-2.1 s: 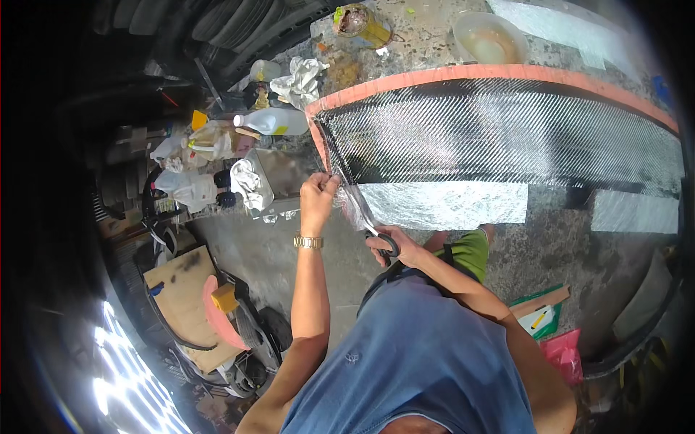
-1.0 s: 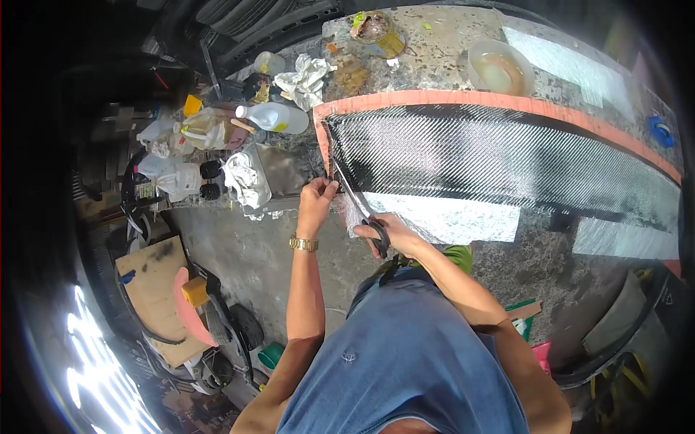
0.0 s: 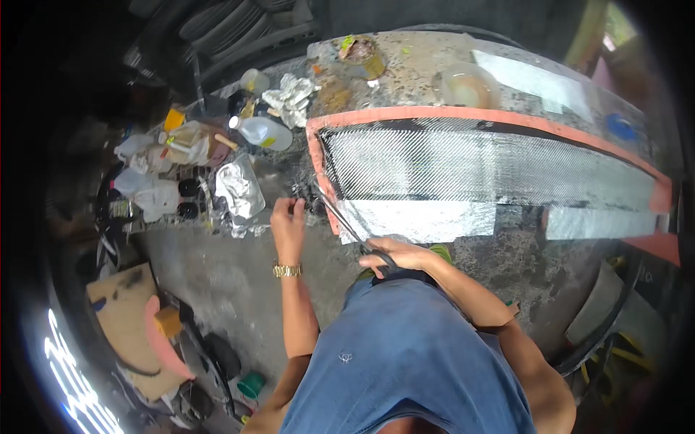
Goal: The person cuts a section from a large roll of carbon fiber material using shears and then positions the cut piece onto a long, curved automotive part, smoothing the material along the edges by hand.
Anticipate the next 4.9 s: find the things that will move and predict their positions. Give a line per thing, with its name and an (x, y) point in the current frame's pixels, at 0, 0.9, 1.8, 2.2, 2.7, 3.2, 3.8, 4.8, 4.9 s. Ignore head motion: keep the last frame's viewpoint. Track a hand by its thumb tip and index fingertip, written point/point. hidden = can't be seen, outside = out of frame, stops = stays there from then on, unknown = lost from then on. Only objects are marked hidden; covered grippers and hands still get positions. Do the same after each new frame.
large black-handled shears: (356, 239) (529, 297) (591, 342) (615, 331) (636, 313) (654, 293) (670, 242) (647, 210) (644, 213)
small carbon fiber scrap: (303, 196) (499, 303) (585, 332) (620, 309) (652, 290) (664, 272) (675, 223) hidden hidden
left hand: (300, 200)/(294, 203) (497, 309)/(493, 303) (583, 331)/(587, 329) (619, 306)/(624, 303) (651, 289)/(657, 282) (663, 270)/(670, 261) (678, 230)/(678, 223) (624, 287)/(617, 289) (625, 283)/(619, 286)
right hand: (360, 263)/(374, 265) (509, 311)/(511, 301) (586, 336)/(586, 334) (611, 329)/(608, 329) (630, 325)/(627, 325) (651, 303)/(648, 305) (667, 250)/(665, 251) (644, 201)/(646, 211) (642, 215)/(642, 222)

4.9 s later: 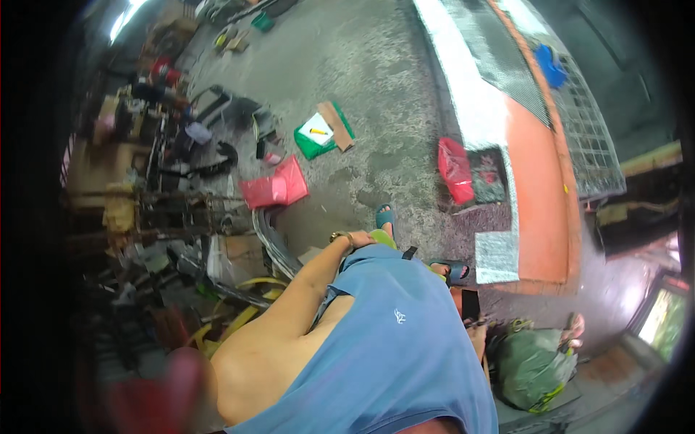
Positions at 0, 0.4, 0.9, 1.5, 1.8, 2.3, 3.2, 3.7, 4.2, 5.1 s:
large black-handled shears: (483, 321) (466, 260) (434, 180) outside (257, 5) (260, 84) (268, 112) (254, 115) (223, 97) (251, 47)
carbon fiber sheet with yellow edge: (265, 124) (265, 124) (265, 124) (265, 124) (265, 124) (265, 124) (278, 126) (260, 123) (230, 96) (291, 39)
left hand: (377, 241)/(372, 240) (348, 218)/(349, 221) (323, 185)/(322, 191) (315, 126)/(318, 128) (313, 115)/(314, 117) (274, 83)/(277, 87) (302, 49)/(307, 58) (301, 53)/(308, 61) (278, 66)/(285, 71) (287, 27)/(294, 27)
right hand: (480, 315)/(469, 319) (452, 268)/(449, 273) (428, 195)/(427, 196) outside/(323, 5) (252, 12)/(253, 16) (259, 80)/(262, 81) (268, 115)/(267, 114) (255, 114)/(256, 113) (223, 93)/(222, 95) (263, 38)/(266, 44)

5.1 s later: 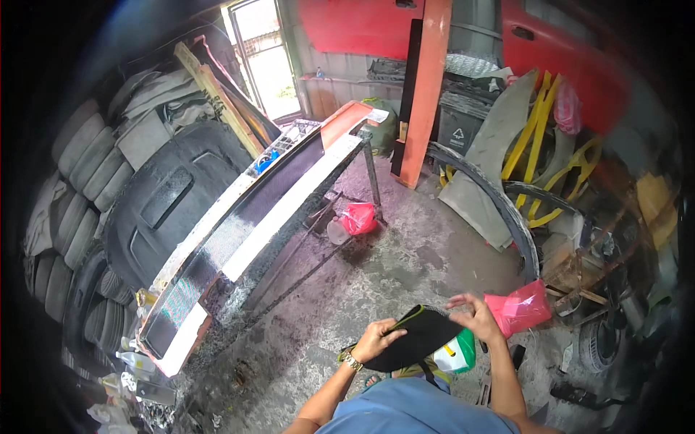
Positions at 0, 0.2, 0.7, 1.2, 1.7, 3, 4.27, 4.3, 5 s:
large black-handled shears: (475, 310) (468, 285) (467, 233) (463, 197) (362, 149) (344, 155) (327, 166) stops
carbon fiber sheet with yellow edge: (413, 337) (403, 295) (403, 200) (412, 156) (379, 161) (372, 163) (346, 167) (348, 162) (383, 122)
left hand: (405, 332)/(396, 333) (389, 294)/(383, 294) (396, 194)/(388, 196) (403, 150)/(400, 152) (395, 173)/(391, 169) (382, 167)/(383, 165) (347, 178)/(346, 179) (349, 180)/(346, 182) (400, 186)/(391, 191)
right hand: (450, 316)/(451, 304) (459, 296)/(458, 298) (465, 297)/(463, 296) (458, 200)/(456, 202) (360, 151)/(351, 146) (347, 157)/(341, 159) (358, 153)/(351, 163) (358, 148)/(350, 155) (364, 75)/(369, 80)

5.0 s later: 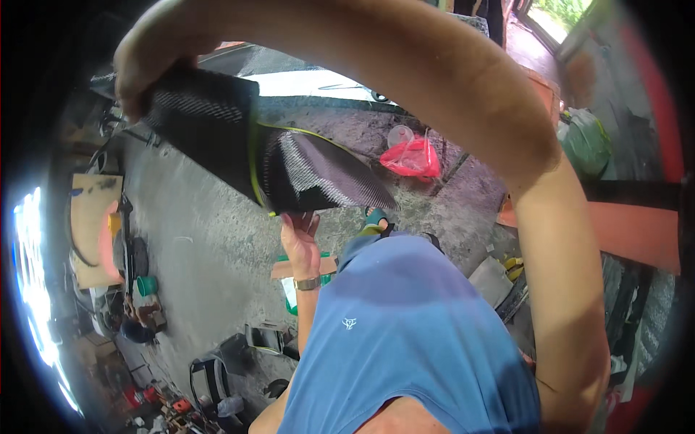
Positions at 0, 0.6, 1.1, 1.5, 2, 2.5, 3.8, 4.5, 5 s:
carbon fiber sheet with yellow edge: (261, 157) (216, 205) (170, 141) (152, 193) (172, 240) (183, 256) (287, 210) (311, 265) (416, 286)
left hand: (280, 218)/(290, 206) (158, 202)/(115, 204) (92, 156)/(68, 157) (54, 225)/(43, 224) (71, 281)/(64, 275) (104, 284)/(101, 285) (306, 252)/(295, 227) (342, 193)/(351, 197) (312, 193)/(318, 189)
right hand: (130, 114)/(143, 123) (124, 213)/(129, 197) (357, 207)/(362, 207) (295, 185)/(287, 188) (313, 221)/(320, 220) (335, 234)/(340, 236) (268, 197)/(289, 190) (291, 329)/(283, 275) (587, 422)/(618, 390)

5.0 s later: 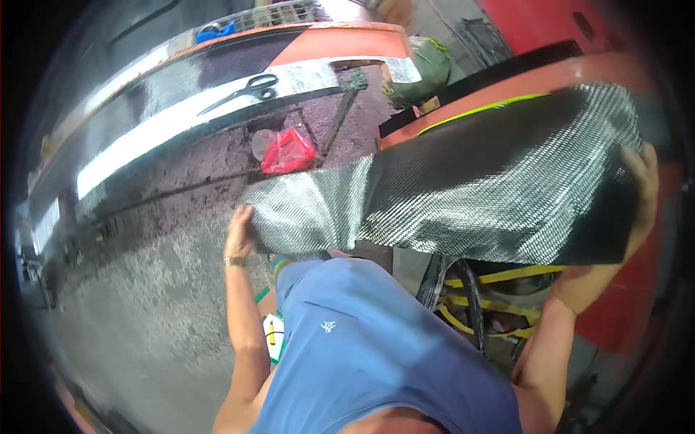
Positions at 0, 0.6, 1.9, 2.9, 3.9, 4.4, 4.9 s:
carbon fiber sheet with yellow edge: (456, 195) (281, 179) (340, 91) (276, 29) (325, 31) (357, 33) (356, 49)
left hand: (249, 209)/(251, 203) (248, 194)/(234, 169) (78, 169)/(75, 158) (126, 69)/(117, 75) (197, 54)/(182, 51) (322, 45)/(320, 33) (301, 56)/(298, 56)
right hand: (612, 159)/(609, 146) (275, 211)/(280, 209) (447, 95)/(441, 89) (376, 26)/(373, 27) (412, 37)/(411, 38) (417, 36)/(430, 44) (424, 47)/(420, 46)

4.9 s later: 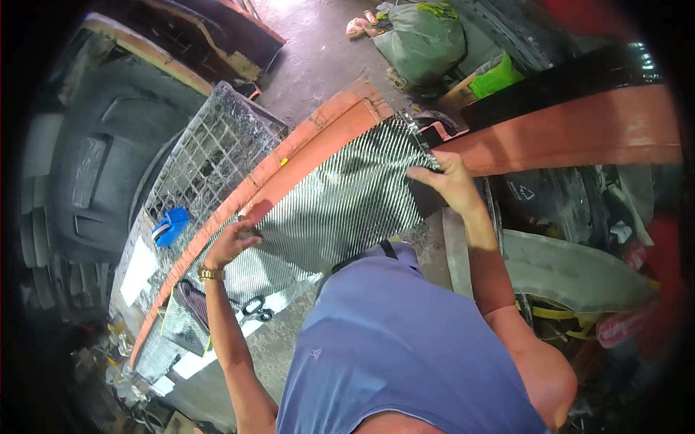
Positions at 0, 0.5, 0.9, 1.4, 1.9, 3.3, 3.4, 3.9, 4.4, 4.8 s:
carbon fiber sheet with yellow edge: (309, 222) (285, 240) (283, 240) (293, 224) (315, 218) (280, 215) (285, 207) (281, 211) (285, 203) (293, 203)
left hand: (259, 243)/(256, 231) (239, 249)/(233, 244) (231, 250)/(225, 253) (222, 257)/(220, 255) (214, 274)/(213, 272) (219, 234)/(219, 232) (218, 228)/(219, 226) (242, 195)/(241, 194) (262, 183)/(260, 184) (257, 185)/(254, 185)
right hand: (408, 172)/(402, 165) (412, 156)/(408, 151) (408, 154)/(404, 150) (412, 166)/(408, 165) (435, 175)/(428, 170) (401, 121)/(407, 125) (403, 121)/(411, 124) (411, 132)/(426, 135) (409, 130)/(423, 135) (404, 131)/(406, 132)

